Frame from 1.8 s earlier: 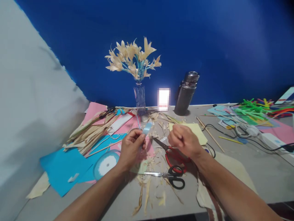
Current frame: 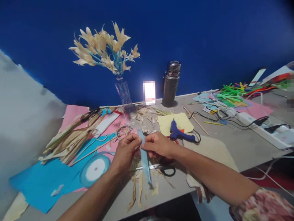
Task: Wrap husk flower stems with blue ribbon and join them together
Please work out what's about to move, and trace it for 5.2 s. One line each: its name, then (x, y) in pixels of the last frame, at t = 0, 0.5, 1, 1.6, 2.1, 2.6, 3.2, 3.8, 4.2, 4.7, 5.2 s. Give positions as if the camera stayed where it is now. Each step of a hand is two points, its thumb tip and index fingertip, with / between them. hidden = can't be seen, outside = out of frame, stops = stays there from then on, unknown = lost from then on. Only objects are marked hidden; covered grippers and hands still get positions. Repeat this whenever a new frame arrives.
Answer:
light blue ribbon strip: (145, 157) (139, 148) (151, 134) (161, 123) (159, 144) (158, 144) (158, 143) (159, 145) (157, 139) (164, 130) (165, 123)
blue hot glue gun: (177, 133) (176, 132) (176, 131) (214, 111) (195, 122) (185, 124) (187, 123) (183, 127) (187, 123) (181, 136) (185, 135)
left hand: (143, 139)/(138, 142) (140, 134)/(136, 135) unknown
right hand: (141, 147)/(146, 152) (183, 135)/(187, 134) (181, 138)/(182, 132) (211, 117)/(204, 118) (195, 131)/(189, 132) (183, 132)/(182, 134) (184, 131)/(177, 130) (182, 134)/(177, 129) (186, 128)/(187, 127) (180, 131)/(180, 132) (160, 117)/(162, 119)

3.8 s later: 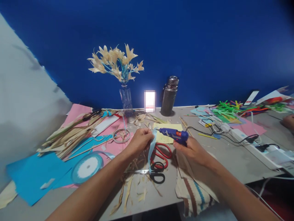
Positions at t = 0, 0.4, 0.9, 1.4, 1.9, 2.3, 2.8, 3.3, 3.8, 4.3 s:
light blue ribbon strip: (151, 149) (150, 143) (157, 135) (160, 129) (157, 140) (152, 144) (152, 146) (150, 149) (149, 151) (147, 152)
blue hot glue gun: (176, 135) (181, 132) (173, 142) (177, 143) stops
husk flower with thin stem: hidden hidden hidden hidden hidden (140, 126) (144, 125) (143, 125) (146, 128) (146, 128)
left hand: (154, 137)/(150, 139) (153, 134)/(149, 136) (157, 132)/(153, 135) (125, 130)/(124, 133) (123, 145)/(122, 149) (140, 135)/(137, 138) (145, 139)/(141, 135) (144, 139)/(142, 135) (147, 143)/(146, 138) (143, 143)/(145, 138)
right hand: (174, 141)/(170, 136) (180, 136)/(181, 136) (172, 138)/(172, 139) (155, 123)/(158, 125) (152, 132)/(154, 134) (148, 136)/(149, 138) (145, 137)/(147, 139) (144, 140)/(146, 140) (148, 136)/(144, 135) (148, 136)/(145, 136)

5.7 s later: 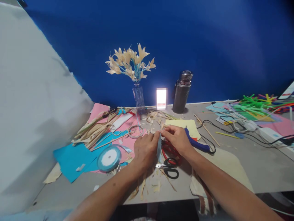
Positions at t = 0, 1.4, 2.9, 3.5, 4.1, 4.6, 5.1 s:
light blue ribbon strip: (159, 147) (153, 148) (152, 150) (157, 137) (157, 137) (152, 147) (156, 145)
left hand: (156, 140)/(158, 134) (155, 134)/(153, 136) (157, 136)/(154, 138) (155, 139)/(156, 143) (155, 138)/(156, 141) (157, 134)/(157, 140) (162, 142)/(156, 141)
right hand: (161, 130)/(163, 135) (167, 129)/(166, 133) (158, 135)/(158, 137) (159, 137)/(158, 139) (156, 134)/(158, 136) stops

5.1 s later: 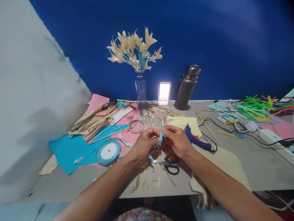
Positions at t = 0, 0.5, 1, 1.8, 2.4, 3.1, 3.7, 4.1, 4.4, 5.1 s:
light blue ribbon strip: (159, 141) (150, 155) (144, 152) (139, 145) (141, 146) (149, 152) (155, 153) (155, 149) (160, 141) (160, 149)
husk flower with thin stem: (163, 124) (164, 124) (160, 124) (150, 114) (154, 116) (166, 125) (165, 122) (164, 123) (164, 124) (165, 125)
left hand: (165, 139)/(159, 137) (162, 136)/(158, 139) (159, 136)/(155, 138) (150, 128)/(146, 130) (152, 133)/(150, 136) (162, 142)/(160, 145) (162, 137)/(158, 141) (162, 135)/(157, 140) (162, 135)/(158, 140) (164, 139)/(160, 137)
right hand: (162, 130)/(163, 132) (161, 129)/(163, 133) (168, 122)/(166, 131) (169, 124)/(173, 139) (160, 133)/(160, 141) (164, 137)/(162, 136) (163, 133)/(163, 137) (162, 133)/(162, 137) (161, 133)/(162, 137) (164, 130)/(167, 137)

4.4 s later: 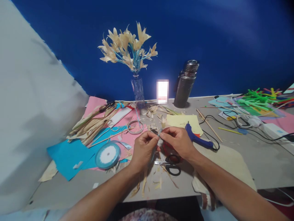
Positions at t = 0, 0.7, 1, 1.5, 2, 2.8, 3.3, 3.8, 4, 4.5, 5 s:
light blue ribbon strip: (159, 142) (159, 150) (161, 147) (156, 149) (151, 144) (171, 126) (169, 125) (172, 136) stops
blue hot glue gun: (194, 137) (194, 137) (194, 137) (192, 136) (191, 135) (196, 134) (230, 121) (202, 133) (202, 131) stops
husk flower with thin stem: (163, 125) (164, 126) (165, 125) (160, 123) (155, 115) (173, 113) (172, 110) (178, 113) stops
left hand: (161, 136)/(157, 141) (163, 140)/(159, 138) (164, 141)/(162, 141) (160, 139)/(157, 139) (156, 135)/(153, 134) (172, 125)/(169, 125) (171, 124)/(167, 124) (173, 128)/(171, 130) (175, 129)/(172, 131) stops
right hand: (160, 134)/(161, 138) (163, 131)/(166, 137) (163, 131)/(165, 137) (173, 127)/(175, 134) (199, 141)/(198, 135) (203, 141)/(197, 135) (219, 128)/(214, 125) (197, 140)/(191, 135) (197, 139)/(192, 135) stops

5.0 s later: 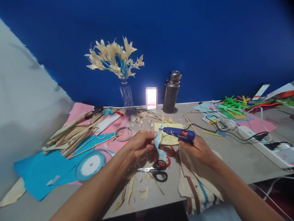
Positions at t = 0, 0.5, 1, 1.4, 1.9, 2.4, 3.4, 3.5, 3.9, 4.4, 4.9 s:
light blue ribbon strip: (157, 141) (157, 140) (157, 148) (160, 147) (155, 157) (160, 152) (162, 138) (164, 133) (166, 130) (167, 132) (158, 158)
blue hot glue gun: (181, 134) (181, 136) (178, 139) (173, 145) (173, 145) (173, 145) (173, 145) (173, 145) hidden hidden hidden
husk flower with thin stem: (163, 119) (162, 119) (169, 117) (169, 117) (175, 122) (178, 126) (177, 122) (176, 121) (177, 122) (177, 123) (183, 124)
left hand: (160, 136)/(157, 138) (159, 135)/(157, 137) (163, 138)/(160, 141) (165, 135)/(161, 137) (167, 145)/(166, 145) (167, 140)/(166, 142) (162, 140)/(164, 140) (158, 139)/(164, 139) (157, 138)/(162, 139) (160, 139)/(164, 140) (166, 144)/(166, 144)
right hand: (181, 142)/(176, 138) (181, 142)/(178, 140) (182, 141)/(182, 138) (175, 132)/(173, 136) (175, 131)/(171, 130) (174, 127)/(178, 133) (175, 133)/(173, 129) (174, 135)/(172, 130) (173, 130)/(172, 132) (171, 129)/(174, 134) (176, 131)/(177, 132)

